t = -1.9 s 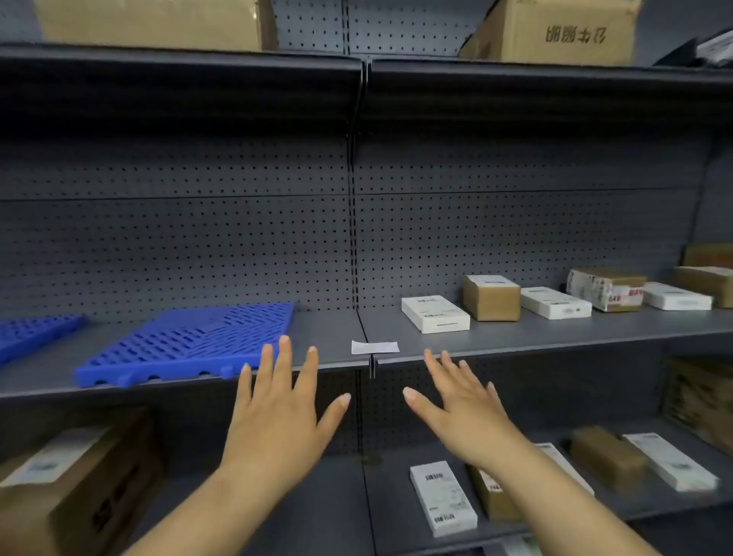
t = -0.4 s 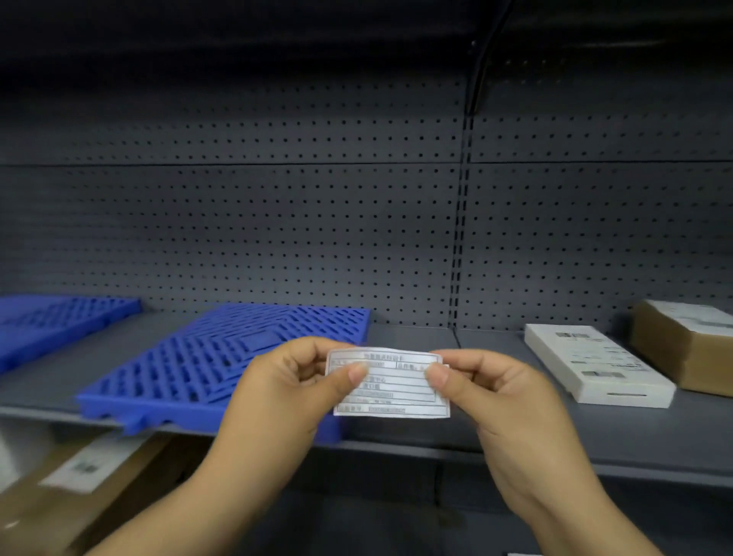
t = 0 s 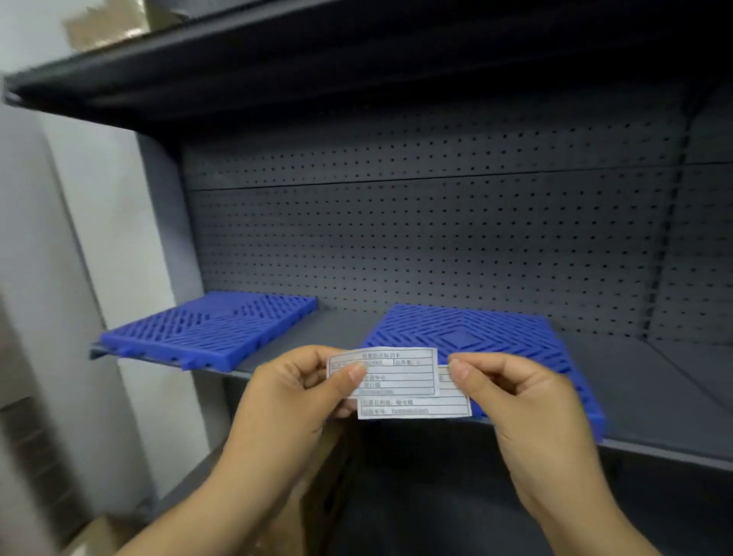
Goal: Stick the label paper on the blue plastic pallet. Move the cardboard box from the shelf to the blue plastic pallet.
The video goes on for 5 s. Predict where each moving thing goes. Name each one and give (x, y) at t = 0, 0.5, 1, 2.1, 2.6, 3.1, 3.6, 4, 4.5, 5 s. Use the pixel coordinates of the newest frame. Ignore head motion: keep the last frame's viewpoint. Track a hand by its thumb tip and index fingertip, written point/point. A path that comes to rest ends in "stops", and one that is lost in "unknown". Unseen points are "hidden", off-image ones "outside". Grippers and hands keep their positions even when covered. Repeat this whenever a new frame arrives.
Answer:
white paper label: (383, 373) (131, 346) (169, 327) (120, 316) hidden hidden hidden hidden hidden hidden
white paper label: (415, 401) (229, 344) (237, 301) (255, 297) (422, 362) (455, 373) (450, 371) (475, 369) hidden hidden
left hand: (364, 365)/(370, 369) (124, 341)/(131, 342) (173, 322)/(162, 326) (135, 318)/(180, 293) (374, 380)/(398, 379) (442, 386)/(451, 403) (445, 392)/(454, 397) (464, 377)/(489, 358) outside unknown
right hand: (444, 365)/(446, 364) (271, 325)/(266, 322) (270, 292)/(264, 290) (298, 288)/(291, 288) (454, 350)/(451, 355) (487, 363)/(482, 353) (476, 378)/(470, 405) (548, 378)/(565, 335) outside unknown

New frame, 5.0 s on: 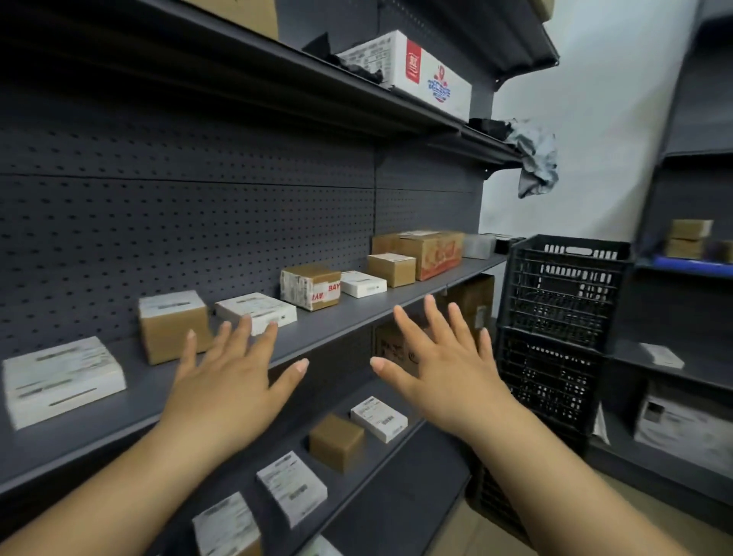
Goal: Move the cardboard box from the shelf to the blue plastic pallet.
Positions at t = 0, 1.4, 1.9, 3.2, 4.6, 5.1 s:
cardboard box with red-lettered white tape: (310, 287) (312, 288) (322, 277) hidden hidden hidden
small cardboard box with shipping label: (392, 268) (393, 266) (390, 252) (18, 424) hidden hidden
left hand: (305, 351)/(276, 303) (345, 269)/(316, 259) (346, 261)/(326, 255) unknown
right hand: (373, 353)/(395, 297) (386, 262)/(391, 250) (389, 246)/(385, 236) outside unknown

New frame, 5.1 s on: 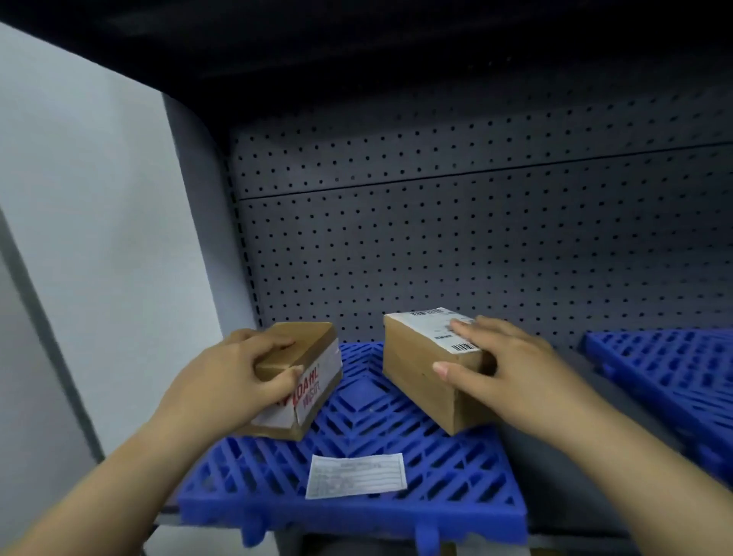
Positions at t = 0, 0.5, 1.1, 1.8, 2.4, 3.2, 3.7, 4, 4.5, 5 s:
cardboard box with red-lettered white tape: (291, 378) (300, 358) (310, 349) stops
small cardboard box with shipping label: (440, 367) (403, 347) (398, 341) (446, 343) stops
left hand: (301, 366)/(297, 333) (313, 349)/(306, 322) (319, 339)/(313, 312) (598, 383)/(498, 299) unknown
right hand: (429, 362)/(443, 309) (392, 347)/(406, 306) (389, 346)/(402, 305) (705, 392)/(691, 295) unknown

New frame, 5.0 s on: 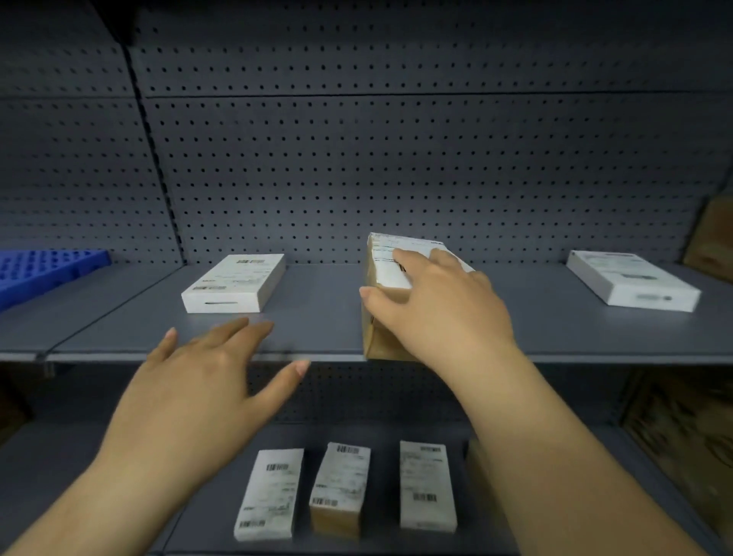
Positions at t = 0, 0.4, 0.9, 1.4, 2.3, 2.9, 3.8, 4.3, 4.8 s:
cardboard box with white-labelled top: (415, 296) (579, 470) (731, 479) (682, 491) (685, 503) outside outside outside outside
plain brown cardboard box: (481, 481) (481, 481) (481, 481) (498, 466) (456, 469) outside outside outside outside
left hand: (303, 363)/(277, 310) (443, 533)/(379, 450) (588, 505)/(532, 440) (555, 487)/(507, 448) (555, 540)/(494, 491) outside outside outside outside
right hand: (363, 281)/(392, 239) (547, 490)/(556, 376) (727, 510)/(694, 429) (661, 504)/(660, 453) outside/(652, 515) unknown

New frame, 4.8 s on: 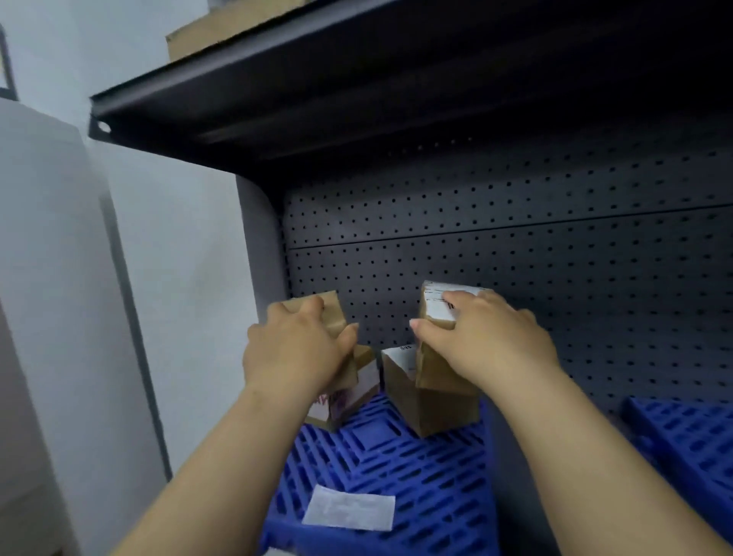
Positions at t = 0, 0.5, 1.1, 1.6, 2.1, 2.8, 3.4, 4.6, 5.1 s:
cardboard box with white-labelled top: (451, 336) (441, 339) (429, 340) (440, 339) stops
left hand: (352, 319)/(315, 303) (342, 320)/(304, 310) (371, 312)/(339, 291) unknown
right hand: (411, 315)/(444, 294) (374, 322)/(421, 301) (397, 316)/(442, 274) unknown

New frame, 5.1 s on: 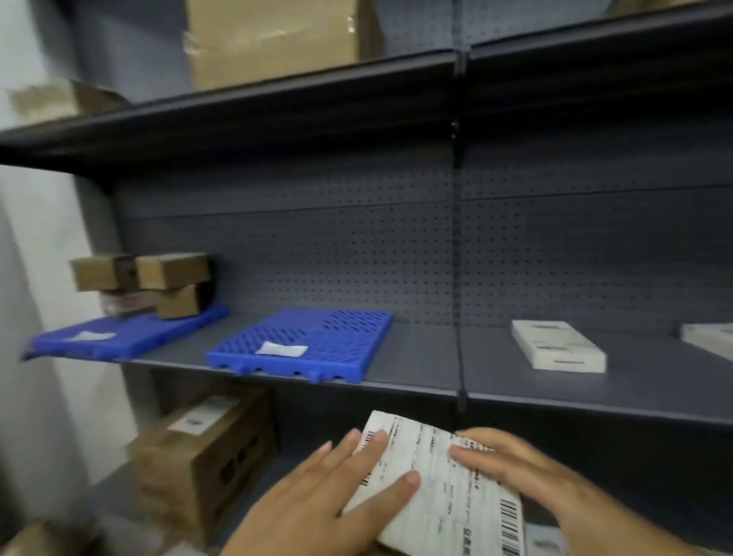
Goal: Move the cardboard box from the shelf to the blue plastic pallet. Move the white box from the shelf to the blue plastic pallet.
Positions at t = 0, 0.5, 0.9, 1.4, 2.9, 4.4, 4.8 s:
cardboard box with large barcode label: (441, 493) (15, 367) (1, 274) (75, 228) (56, 237) hidden hidden
left hand: (407, 534)/(436, 465) outside outside (48, 217)/(52, 200) (43, 230)/(69, 216) (530, 503)/(544, 430) outside
right hand: (504, 496)/(444, 448) (16, 402)/outside (23, 289)/(19, 238) (86, 227)/(84, 203) (88, 224)/(115, 204) outside outside

